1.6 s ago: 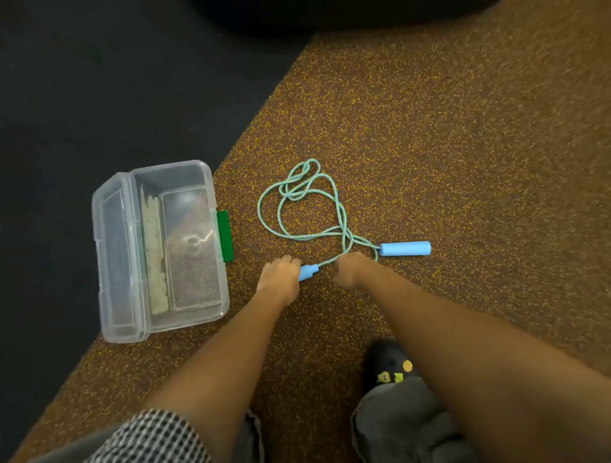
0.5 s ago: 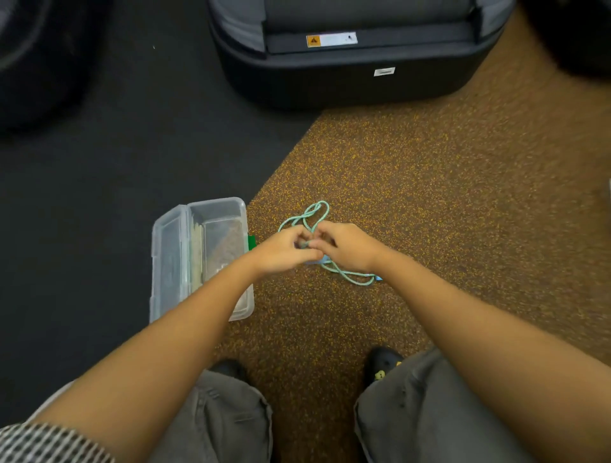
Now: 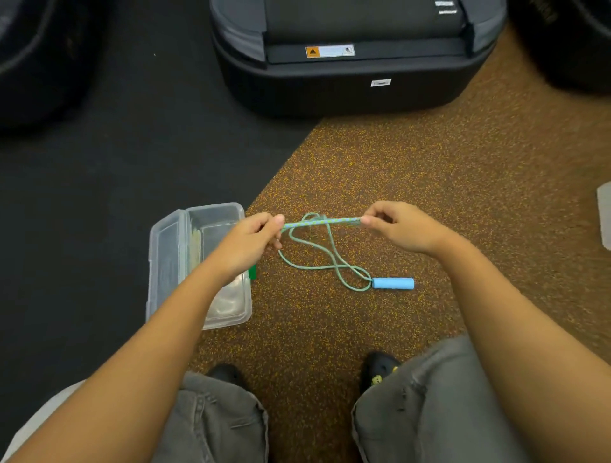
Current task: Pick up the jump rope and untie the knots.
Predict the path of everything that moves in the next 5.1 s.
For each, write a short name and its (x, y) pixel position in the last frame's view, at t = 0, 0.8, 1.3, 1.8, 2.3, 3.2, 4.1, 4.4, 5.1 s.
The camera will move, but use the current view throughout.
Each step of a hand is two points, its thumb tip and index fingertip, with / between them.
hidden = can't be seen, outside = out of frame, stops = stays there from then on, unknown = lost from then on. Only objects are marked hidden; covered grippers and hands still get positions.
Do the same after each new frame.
green jump rope with blue handles: (329, 243) (330, 224) (334, 247) (330, 220) (325, 220) (328, 186) (332, 237) (341, 243) (332, 226)
left hand: (282, 213)/(282, 237) (292, 180)/(280, 211) (332, 222)/(303, 173) (271, 152)/(276, 170) (301, 202)/(275, 163) (265, 171)/(255, 167) (312, 205)/(316, 204) (350, 217)/(344, 219) (292, 192)/(301, 200)
right hand: (359, 219)/(363, 230) (368, 190)/(383, 208) (327, 214)/(332, 222) (336, 189)/(333, 209) (328, 199)/(329, 216) (350, 198)/(354, 212) (361, 180)/(368, 189) (344, 184)/(354, 196) (377, 177)/(383, 190)

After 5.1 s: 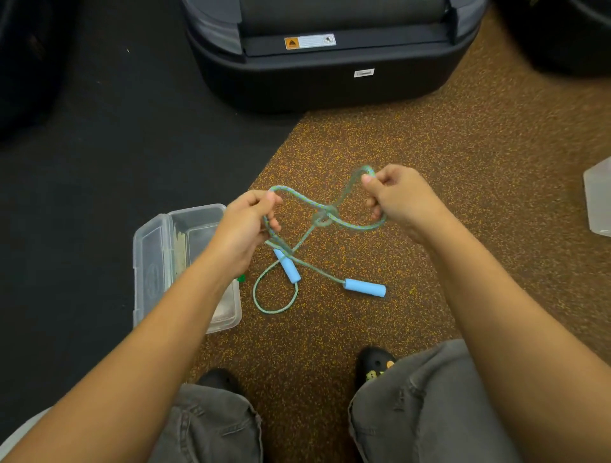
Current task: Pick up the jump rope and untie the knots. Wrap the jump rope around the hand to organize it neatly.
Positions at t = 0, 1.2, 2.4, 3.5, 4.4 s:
green jump rope with blue handles: (315, 227) (308, 239) (319, 234) (321, 240) (297, 241)
left hand: (272, 194)/(282, 202) (298, 204)/(292, 235) (292, 203)/(292, 231) (313, 207)/(313, 228) (252, 162)/(288, 156)
right hand: (360, 175)/(365, 187) (331, 204)/(351, 156) (400, 140)/(390, 150) (342, 182)/(335, 134) (302, 221)/(313, 234)

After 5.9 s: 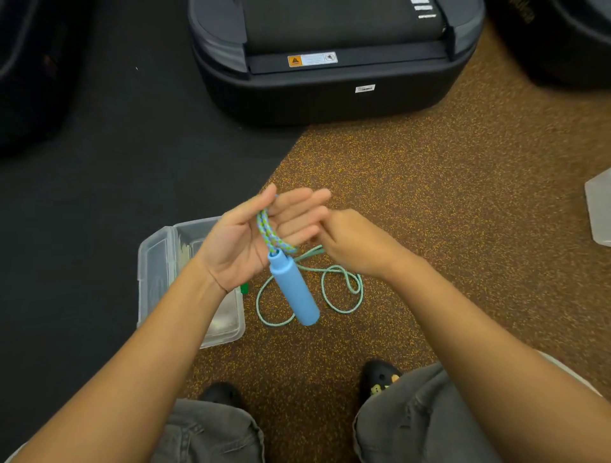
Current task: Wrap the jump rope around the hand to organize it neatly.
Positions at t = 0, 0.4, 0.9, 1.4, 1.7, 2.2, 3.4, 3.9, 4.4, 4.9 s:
green jump rope with blue handles: (289, 252) (284, 243) (300, 261) (283, 238) (269, 235) (300, 261) (303, 257) (274, 223) (280, 233) (288, 240)
left hand: (284, 189)/(320, 195) (283, 203)/(298, 187) (307, 205)/(344, 227) (278, 183)/(316, 186) (257, 182)/(276, 178) (307, 201)/(352, 242) (307, 200)/(354, 247) (246, 160)/(317, 186) (266, 181)/(300, 194) (304, 196)/(309, 237)
right hand: (303, 219)/(304, 230) (293, 256)/(304, 259) (304, 222)/(321, 220) (303, 223)/(303, 222) (287, 256)/(289, 254) (302, 233)/(321, 217) (304, 226)/(326, 226) (300, 221)/(316, 240) (284, 252)/(293, 249) (310, 204)/(310, 210)

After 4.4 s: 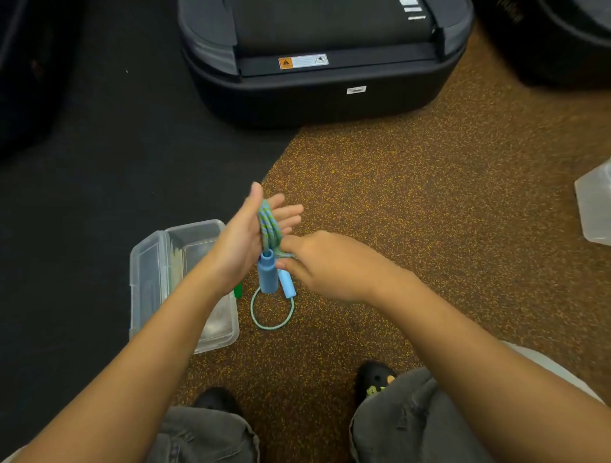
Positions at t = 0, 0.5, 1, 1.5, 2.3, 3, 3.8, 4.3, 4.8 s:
green jump rope with blue handles: (270, 237) (277, 244) (264, 230) (264, 232) (272, 235) (275, 233) (270, 234) (265, 216) (283, 242)
left hand: (255, 185)/(291, 197) (293, 200)/(298, 241) (277, 212)/(293, 188) (280, 215)/(292, 188) (282, 194)/(310, 198) (274, 193)/(316, 218) (286, 200)/(303, 220) (262, 182)/(283, 166) (293, 198)/(325, 240)
right hand: (274, 257)/(283, 253) (299, 208)/(299, 213) (294, 254)/(295, 255) (291, 256)/(300, 254) (296, 216)/(304, 229) (270, 242)/(288, 254) (296, 198)/(297, 208) (286, 241)/(288, 239) (279, 225)/(302, 220)

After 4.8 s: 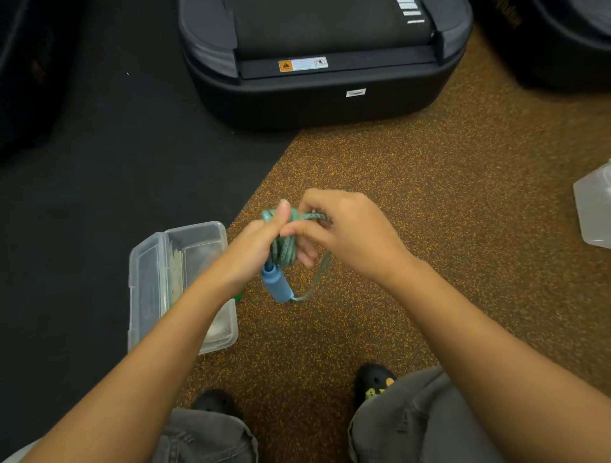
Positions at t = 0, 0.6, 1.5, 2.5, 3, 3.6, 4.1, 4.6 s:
green jump rope with blue handles: (282, 244) (264, 231) (280, 241) (271, 236) (282, 239) (287, 244) (258, 219) (276, 231)
left hand: (291, 201)/(324, 243) (268, 191)/(289, 200) (293, 202)/(320, 224) (293, 210)/(307, 205) (305, 222)/(323, 213) (316, 239)/(327, 244) (255, 187)/(271, 172) (297, 209)/(320, 207)
right hand: (278, 227)/(300, 223) (287, 216)/(301, 232) (274, 230)/(293, 224) (266, 295)/(282, 283) (301, 241)/(303, 205) (309, 187)/(311, 194) (280, 254)/(285, 259) (279, 255)/(290, 247)

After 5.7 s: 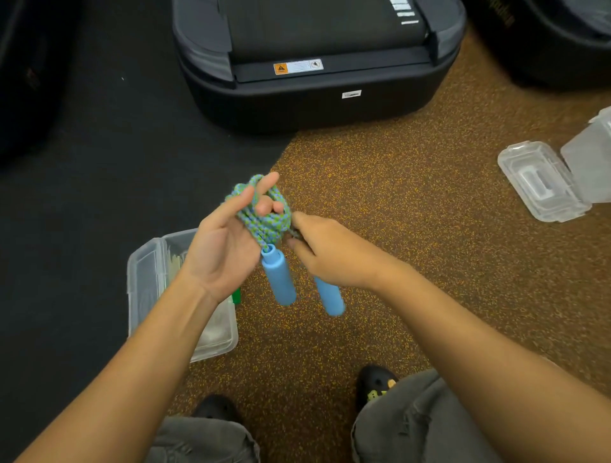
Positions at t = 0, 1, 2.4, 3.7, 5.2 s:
green jump rope with blue handles: (267, 227) (269, 240) (274, 267) (265, 261) (298, 210)
left hand: (254, 189)/(284, 176) (312, 251)/(300, 262) (293, 310)/(285, 295) (270, 240)/(294, 264) (276, 204)/(291, 194)
right hand: (283, 238)/(287, 241) (285, 254)/(278, 240) (273, 292)/(258, 246) (267, 279)/(247, 234) (298, 186)/(301, 182)

